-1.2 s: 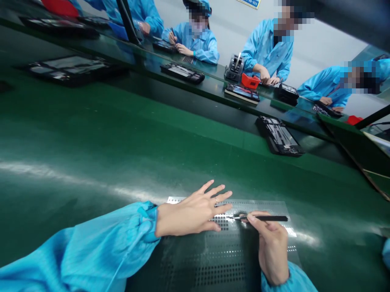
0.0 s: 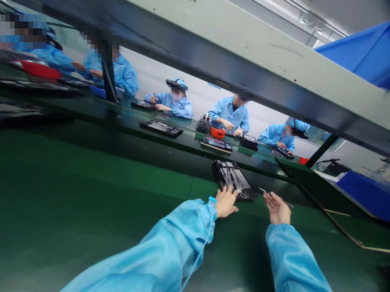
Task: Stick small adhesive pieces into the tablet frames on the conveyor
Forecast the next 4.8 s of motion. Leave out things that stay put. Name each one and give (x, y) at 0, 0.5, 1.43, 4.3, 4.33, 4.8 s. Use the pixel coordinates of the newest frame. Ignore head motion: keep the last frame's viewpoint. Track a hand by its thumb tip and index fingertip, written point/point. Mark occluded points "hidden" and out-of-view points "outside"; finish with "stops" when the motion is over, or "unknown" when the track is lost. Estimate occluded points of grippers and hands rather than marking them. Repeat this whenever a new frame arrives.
black tweezers: (275, 197) (258, 194) (310, 249) hidden hidden hidden
black tablet frame: (235, 180) (225, 178) hidden hidden hidden hidden
left hand: (237, 206)/(236, 195) (215, 193)/(215, 186) (187, 244)/(197, 220) unknown
right hand: (276, 190)/(270, 190) (258, 187)/(254, 188) (302, 250)/(297, 235) unknown

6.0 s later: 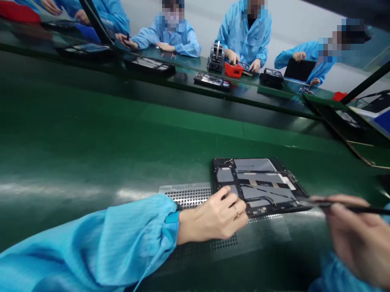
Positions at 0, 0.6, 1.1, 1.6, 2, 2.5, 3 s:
black tweezers: (350, 208) (272, 232) (273, 230) (321, 205) (310, 196) stops
black tablet frame: (259, 187) (257, 187) (257, 188) (262, 178) (256, 174) (253, 173) (252, 173)
left hand: (241, 212)/(239, 213) (238, 219)/(237, 220) (237, 217)/(237, 220) (232, 198)/(236, 184) stops
right hand: (334, 205)/(334, 199) (257, 233)/(257, 233) (260, 231)/(259, 232) (288, 200)/(294, 200) (283, 193)/(288, 191) stops

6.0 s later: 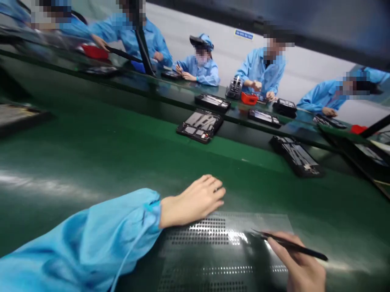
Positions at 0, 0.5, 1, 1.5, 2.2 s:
black tweezers: (291, 245) (262, 240) (262, 242) (261, 240) (335, 174)
left hand: (221, 201)/(221, 195) (206, 243)/(226, 240) (208, 243)/(227, 242) (208, 245)/(227, 242) (260, 178)/(261, 177)
right hand: (270, 240)/(268, 239) (248, 239)/(245, 238) (247, 241)/(246, 239) (247, 238)/(247, 239) (330, 166)/(324, 167)

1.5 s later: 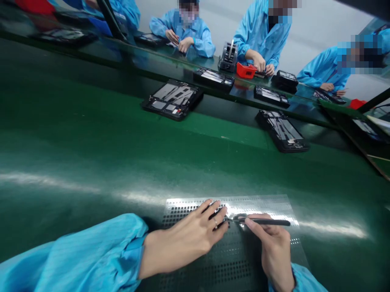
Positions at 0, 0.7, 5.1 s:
black tweezers: (261, 221) (335, 152) outside
black tablet frame: (282, 131) (282, 131) (313, 212)
left hand: (208, 231)/(227, 226) (261, 161)/(261, 160) (358, 275)/(372, 258)
right hand: (247, 221)/(247, 221) (331, 145)/(325, 146) (342, 204)/(341, 189)

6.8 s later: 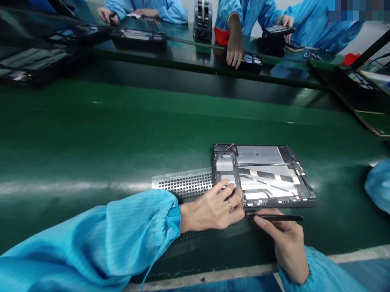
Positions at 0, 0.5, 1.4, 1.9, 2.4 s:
black tweezers: (274, 217) (279, 214) (339, 195) stops
black tablet frame: (262, 176) (262, 177) (272, 169) stops
left hand: (238, 205)/(239, 207) (237, 205)/(238, 206) (238, 189)/(244, 176) stops
right hand: (257, 218)/(256, 217) (263, 216)/(262, 216) (301, 189)/(309, 187) stops

